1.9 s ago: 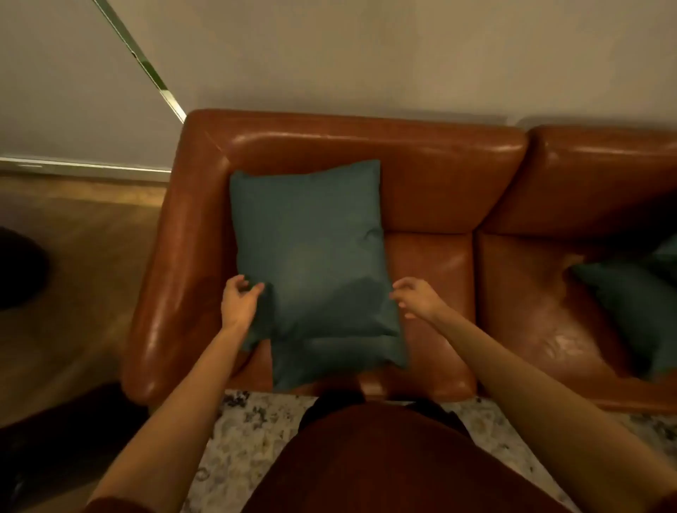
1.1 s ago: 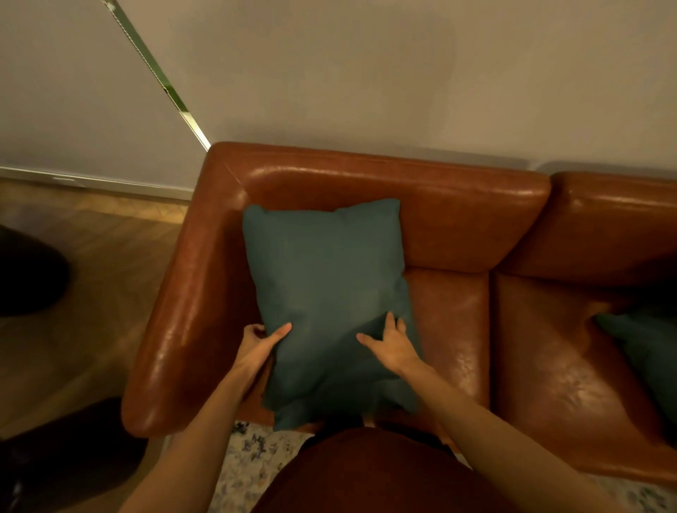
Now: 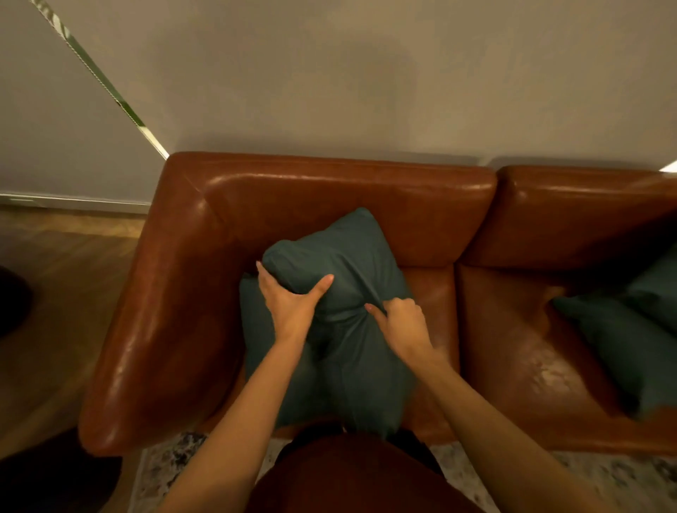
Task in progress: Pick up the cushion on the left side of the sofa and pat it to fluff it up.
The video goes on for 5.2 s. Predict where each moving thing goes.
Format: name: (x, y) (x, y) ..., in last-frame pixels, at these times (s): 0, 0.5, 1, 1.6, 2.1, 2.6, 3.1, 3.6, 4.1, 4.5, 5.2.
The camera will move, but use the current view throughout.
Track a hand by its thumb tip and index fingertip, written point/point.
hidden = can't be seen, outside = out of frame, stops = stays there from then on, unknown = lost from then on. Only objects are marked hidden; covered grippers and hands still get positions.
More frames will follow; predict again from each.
teal square cushion: (351, 312) (402, 304) (434, 305) (478, 311) (444, 279) (438, 280) stops
teal square cushion: (270, 344) (270, 344) (270, 344) (270, 344) (310, 348) (306, 346) (315, 359) (294, 329) (300, 336) (306, 351) (299, 325)
left hand: (331, 276)/(268, 263) (369, 298)/(354, 279) (358, 295)/(340, 293) (314, 340)/(315, 335) (266, 326)/(245, 334) (261, 336)/(251, 347) (265, 333)/(263, 343) (288, 339)/(276, 334) (288, 371)/(268, 338) (255, 439)/(234, 419) (202, 347)/(210, 340)
right hand: (369, 304)/(386, 320) (465, 261)/(464, 277) (482, 240)/(483, 257) (479, 280)/(492, 280) (445, 250)/(448, 236) (375, 342)/(369, 354) (377, 334)/(386, 350) (335, 319)/(341, 308) (323, 261)/(326, 256) (345, 268)/(350, 265) (375, 274)/(381, 280)

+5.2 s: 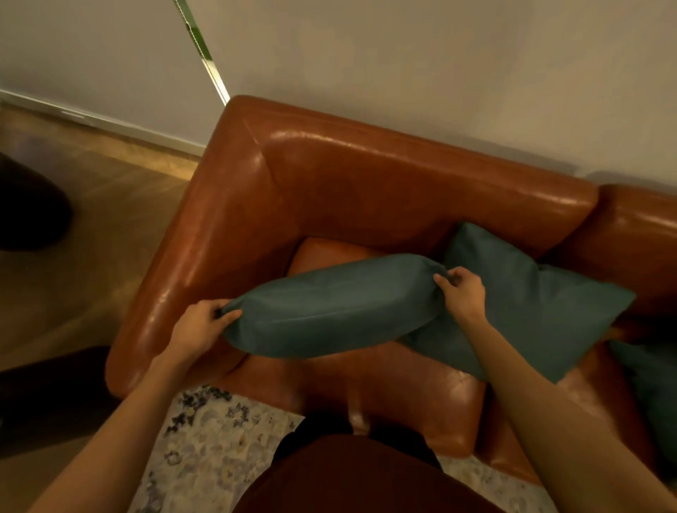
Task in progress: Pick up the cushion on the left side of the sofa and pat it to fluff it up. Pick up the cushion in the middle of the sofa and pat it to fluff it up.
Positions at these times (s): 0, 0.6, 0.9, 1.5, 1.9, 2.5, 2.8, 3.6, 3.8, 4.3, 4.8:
teal square cushion: (524, 307) (524, 307) (524, 307) (524, 307) (524, 307) (524, 307) (524, 307) (524, 307) (524, 307) (569, 320) (615, 351)
teal square cushion: (336, 307) (334, 262) (313, 252) (306, 250) (306, 252) (325, 252) (323, 254) (323, 248) stops
left hand: (241, 314)/(250, 308) (276, 297)/(262, 259) (269, 285)/(248, 252) (295, 252)/(280, 217) (299, 266)/(275, 218) (306, 261)/(299, 214) (303, 265)/(285, 221) (434, 242)/(439, 232) (478, 245)/(469, 228) (508, 243)/(474, 232) (596, 286)/(583, 281)
right hand: (437, 276)/(443, 283) (410, 205)/(414, 207) (372, 205)/(352, 164) (330, 230)/(308, 202) (339, 241)/(319, 197) (357, 241)/(347, 202) (363, 242)/(363, 199) (541, 295)/(546, 298) (578, 319)/(579, 323) (622, 300)/(616, 307) (659, 352)/(646, 356)

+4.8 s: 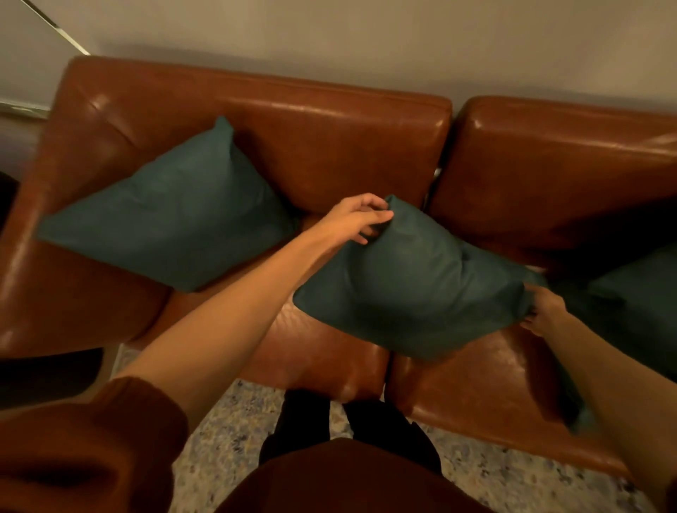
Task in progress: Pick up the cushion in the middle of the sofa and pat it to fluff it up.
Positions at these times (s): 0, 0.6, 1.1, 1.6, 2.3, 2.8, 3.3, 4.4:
teal square cushion: (418, 283) (353, 284) (297, 283) (258, 256) (236, 300) (236, 288) (241, 299) (226, 255)
left hand: (391, 214)/(389, 211) (267, 258)/(258, 221) (248, 286)/(254, 230) (210, 244)/(210, 217) (149, 237)/(155, 236) (175, 238)/(169, 214) (263, 281)/(255, 236) (160, 290)/(152, 259)
right hand: (525, 287)/(522, 293) (445, 264)/(456, 265) (270, 246)/(277, 236) (411, 262)/(427, 259) (319, 212)/(317, 220) (341, 260)/(351, 251) (262, 233)/(314, 219) (296, 192)/(303, 182)

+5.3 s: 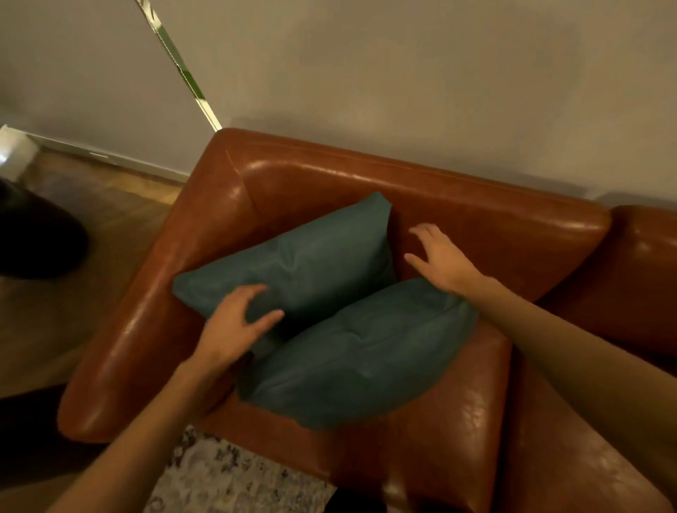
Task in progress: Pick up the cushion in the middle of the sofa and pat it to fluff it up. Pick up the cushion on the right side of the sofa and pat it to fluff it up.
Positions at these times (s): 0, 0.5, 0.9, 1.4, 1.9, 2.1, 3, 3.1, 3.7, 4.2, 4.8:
teal square cushion: (362, 354) (362, 354) (362, 354) (385, 345) (384, 342) (390, 343) (355, 323) stops
teal square cushion: (301, 267) (298, 281) (295, 256) stops
left hand: (284, 316)/(267, 291) (229, 287)/(214, 272) (263, 355)/(244, 321) (298, 376)/(285, 354) (302, 373)/(282, 342) (326, 373)/(322, 343) outside outside outside outside outside
right hand: (408, 256)/(411, 230) (375, 227)/(371, 206) (441, 262)/(468, 248) (479, 275)/(487, 266) (456, 309)/(476, 277) (443, 347)/(448, 319) outside outside outside outside outside

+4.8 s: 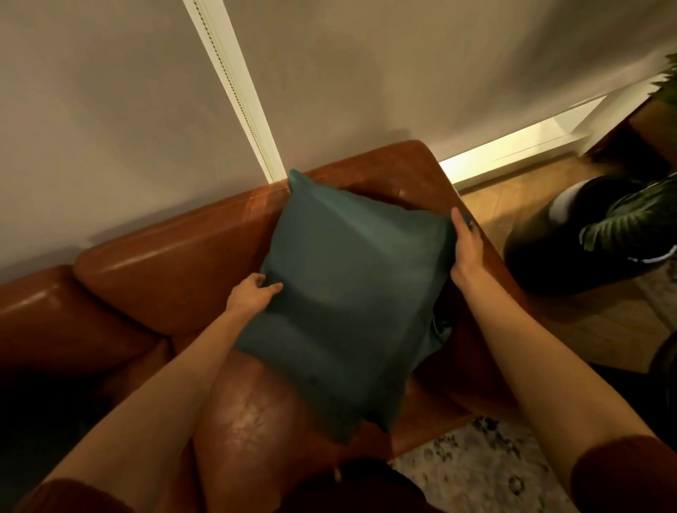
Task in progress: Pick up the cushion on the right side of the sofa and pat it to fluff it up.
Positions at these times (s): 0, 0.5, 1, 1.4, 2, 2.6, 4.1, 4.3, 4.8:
teal square cushion: (354, 291) (326, 295) (268, 334) (235, 340) (211, 345) (232, 345) (248, 387) (218, 371) (206, 346)
left hand: (280, 283)/(263, 279) (288, 263)/(275, 232) (233, 325)/(222, 298) (146, 339)/(137, 326) (43, 366)/(24, 346) (22, 357)/(43, 357) (134, 404)/(151, 362) (101, 388)/(122, 345) (198, 356)/(218, 326)
right hand: (451, 206)/(457, 217) (383, 208)/(381, 207) (218, 319)/(230, 271) (299, 394)/(329, 326) (191, 334)/(198, 311) (233, 346)/(256, 324) (253, 420)/(259, 376) (237, 398)/(238, 358) (340, 331)/(355, 317)

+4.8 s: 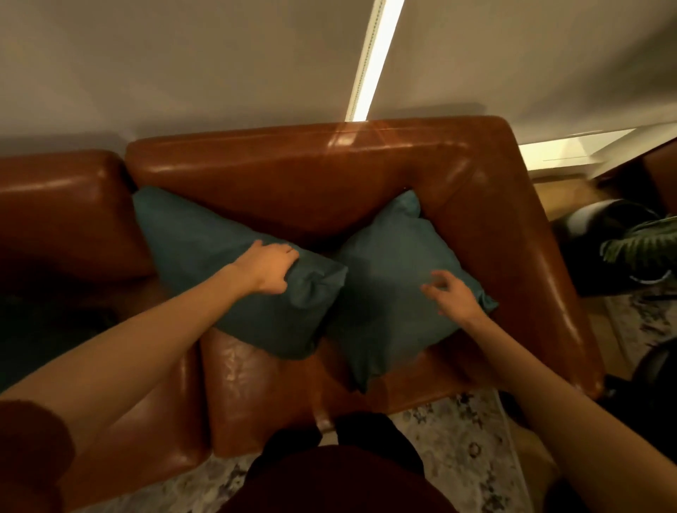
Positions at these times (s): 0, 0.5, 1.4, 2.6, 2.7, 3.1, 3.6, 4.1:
teal square cushion: (243, 277) (243, 266) (263, 275) (243, 291) (225, 300) (223, 301) (242, 290) (242, 289)
teal square cushion: (397, 288) (401, 286) (409, 321) (400, 285) (396, 287) (377, 287) (424, 254) (426, 256)
left hand: (278, 281)/(296, 255) (307, 277)/(319, 264) (356, 285)/(345, 273) (339, 259)/(335, 276) (321, 267)/(318, 287) (323, 261)/(313, 284) (344, 322)/(342, 316) (285, 355)/(300, 288)
right hand: (421, 285)/(430, 275) (451, 271)/(468, 264) (422, 357)/(424, 337) (346, 282)/(344, 274) (339, 283)/(335, 271) (431, 316)/(444, 279) (436, 258)/(446, 239) (424, 244)/(448, 201)

